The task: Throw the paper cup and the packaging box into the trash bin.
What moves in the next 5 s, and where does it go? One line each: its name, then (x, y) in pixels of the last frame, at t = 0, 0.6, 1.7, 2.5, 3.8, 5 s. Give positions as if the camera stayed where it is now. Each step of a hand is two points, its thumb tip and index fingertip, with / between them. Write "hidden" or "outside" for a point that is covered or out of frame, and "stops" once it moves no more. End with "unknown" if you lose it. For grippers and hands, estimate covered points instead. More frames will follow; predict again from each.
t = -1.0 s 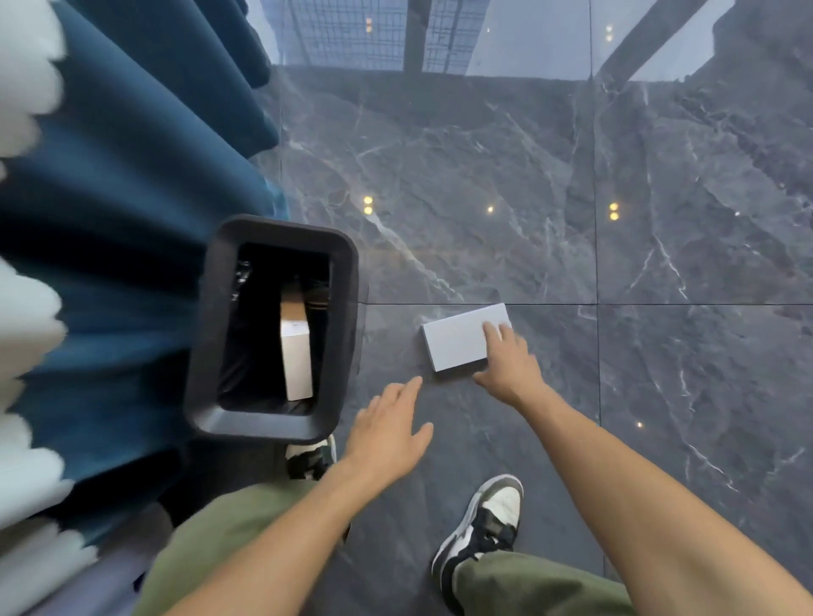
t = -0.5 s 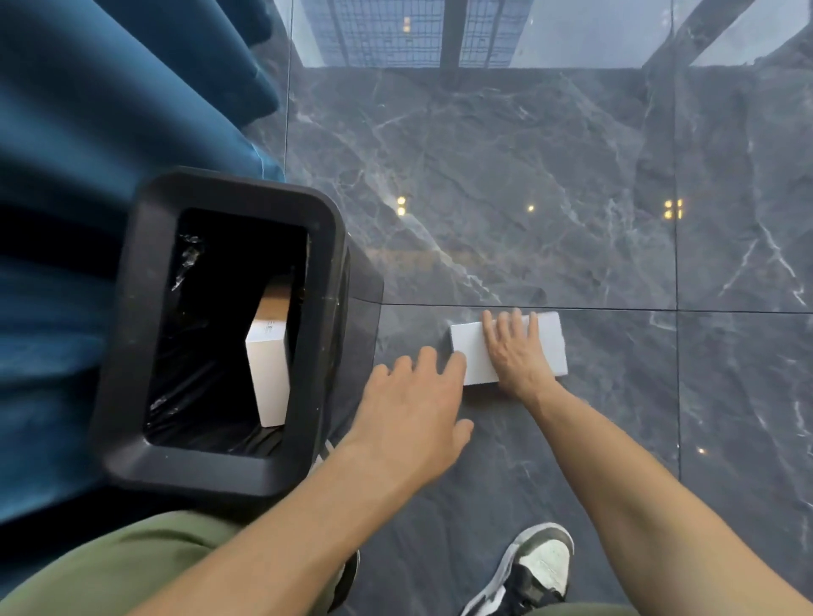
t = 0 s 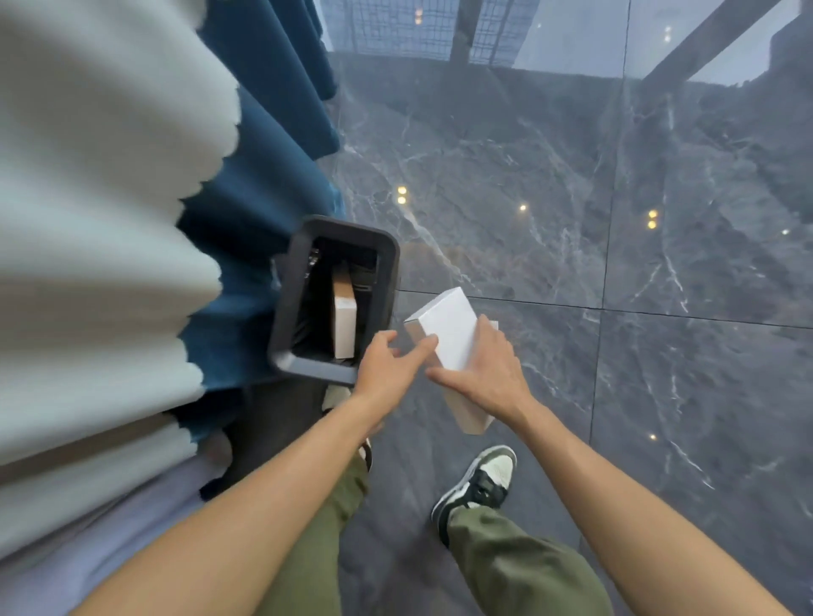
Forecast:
white packaging box: (453, 352) (333, 378) (353, 332) (340, 322) stops
small white paper slip: hidden (458, 323) (458, 323) (458, 323) (476, 333) (311, 338)
left hand: (437, 335)/(405, 334) (277, 327)/(279, 333) (315, 331)/(310, 321) (314, 371)/(317, 356) (461, 369)/(451, 345) (304, 351)/(307, 347)
right hand: (424, 370)/(471, 334) (368, 382)/(366, 384) (342, 344)/(345, 343) (351, 353)/(365, 364) (476, 348)/(483, 346) (338, 336)/(340, 336)

